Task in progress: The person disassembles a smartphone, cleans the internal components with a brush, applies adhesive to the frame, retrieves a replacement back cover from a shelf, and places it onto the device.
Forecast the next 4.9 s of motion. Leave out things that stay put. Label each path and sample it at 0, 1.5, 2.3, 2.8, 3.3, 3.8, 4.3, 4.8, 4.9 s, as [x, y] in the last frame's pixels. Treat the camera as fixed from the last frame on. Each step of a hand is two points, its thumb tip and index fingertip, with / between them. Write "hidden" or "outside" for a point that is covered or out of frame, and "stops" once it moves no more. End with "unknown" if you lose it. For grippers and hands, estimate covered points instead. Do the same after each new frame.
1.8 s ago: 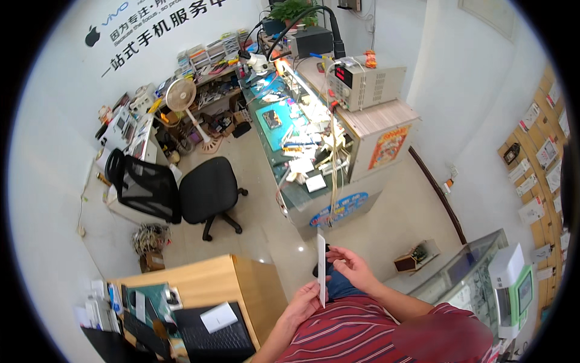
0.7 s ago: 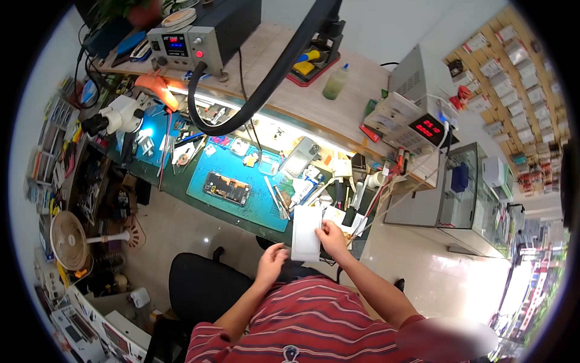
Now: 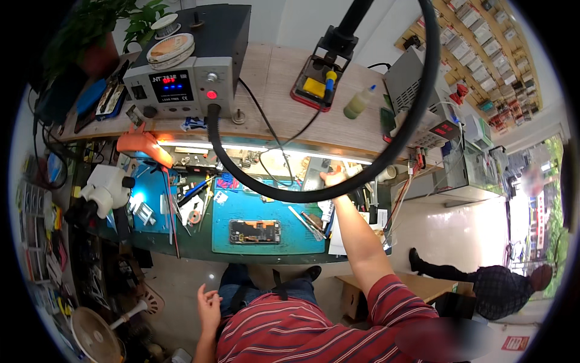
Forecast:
light blue phone back cover: [317, 174] [346, 250] [284, 289] [242, 302] [256, 257] [246, 218] [243, 227] stops
left hand: [217, 294]/[206, 283] [309, 267]/[311, 259] [254, 273]/[258, 270] [220, 277]/[226, 276] [211, 275]/[214, 278] [220, 238]/[208, 220] [218, 236]/[207, 221] [241, 250]/[222, 220] [241, 249]/[222, 220]
right hand: [322, 173]/[329, 177] [339, 248]/[334, 248] [305, 277]/[278, 283] [277, 293]/[256, 307] [284, 279]/[282, 254] [278, 234]/[274, 212] [274, 241]/[265, 221] [272, 246]/[263, 225] [271, 247]/[263, 225]

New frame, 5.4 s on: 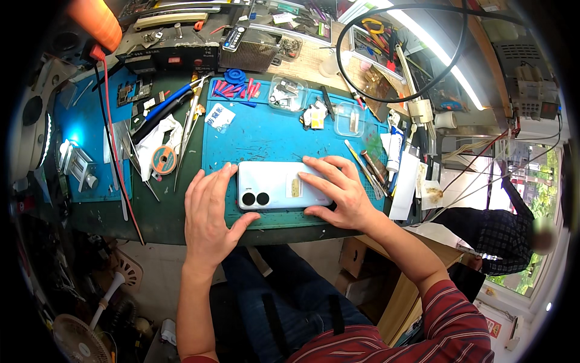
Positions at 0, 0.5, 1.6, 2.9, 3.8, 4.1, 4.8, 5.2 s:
white paper sleeve: [406, 186] [406, 186] [406, 186] [406, 186] [406, 186] [406, 186] [388, 179] [390, 156]
smartphone: [284, 187] [284, 187] [285, 186] [287, 179] [303, 233] [310, 265] [313, 263] [318, 268]
clear protective film: hidden hidden hidden hidden hidden [306, 260] [309, 261] [317, 266]
right hand: [310, 211]/[302, 174] [310, 215]/[300, 179] [309, 205]/[299, 183] [313, 179]/[316, 155] [317, 234]/[318, 224] [329, 289]/[331, 279] [392, 193]/[401, 189] [397, 172]/[404, 173]

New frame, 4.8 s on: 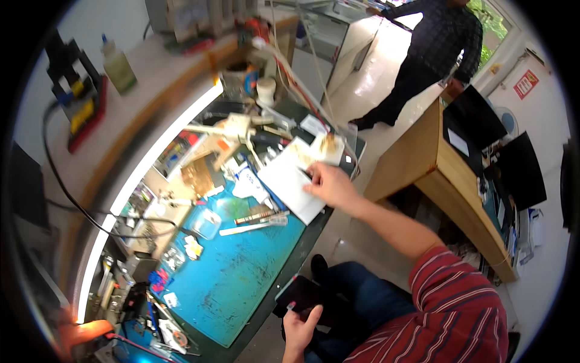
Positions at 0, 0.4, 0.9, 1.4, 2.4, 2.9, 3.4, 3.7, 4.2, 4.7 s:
white paper sleeve: [292, 186] [275, 170] [271, 164] [251, 169] [285, 151] [441, 352] outside outside outside outside
smartphone: [306, 300] [319, 290] [323, 285] [321, 281] [325, 290] [355, 303] [390, 334] [400, 332] outside outside
clear protective film: [306, 300] [322, 292] [327, 287] [328, 283] [329, 293] [359, 307] [392, 337] [398, 361] outside outside
black-edged glass screen protector: hidden hidden hidden hidden hidden [467, 345] hidden hidden hidden outside
left hand: [320, 307]/[314, 297] [329, 301]/[325, 290] [325, 293]/[321, 279] [324, 286]/[323, 273] [329, 295]/[331, 285] [362, 307]/[363, 300] [392, 337]/[397, 331] [393, 336]/[395, 332] outside outside
right hand: [305, 190]/[311, 173] [285, 178]/[298, 162] [272, 169]/[279, 143] [253, 168]/[268, 144] [287, 141]/[298, 137] [449, 341]/[451, 338] outside outside outside outside

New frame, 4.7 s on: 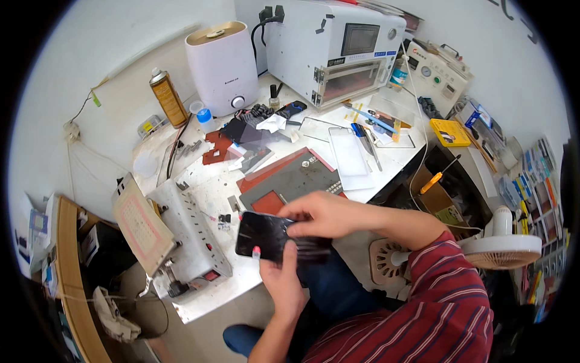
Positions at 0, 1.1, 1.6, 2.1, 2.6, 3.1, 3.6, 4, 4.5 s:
white paper sleeve: [351, 160] [351, 160] [351, 160] [351, 160] [351, 160] [351, 160] [351, 160] [351, 160] [341, 153]
smartphone: [282, 239] [283, 207] stops
clear protective film: [280, 239] [272, 218] [277, 218] [279, 205] [313, 190] [362, 172] [404, 115] [385, 105] hidden
left hand: [292, 242]/[280, 229] [273, 249]/[242, 227] [274, 246]/[229, 226] [276, 244]/[228, 208] [275, 244]/[228, 207] [270, 250]/[227, 210] [269, 254]/[224, 228] [253, 295]/[243, 272] [270, 299]/[260, 277]
right hand: [291, 236]/[278, 224] [259, 211]/[240, 208] [255, 212]/[238, 213] [301, 209]/[292, 209] [345, 178]/[331, 181] [387, 156]/[382, 161] [430, 114]/[426, 110] [394, 98]/[392, 88] [355, 156]/[356, 136]

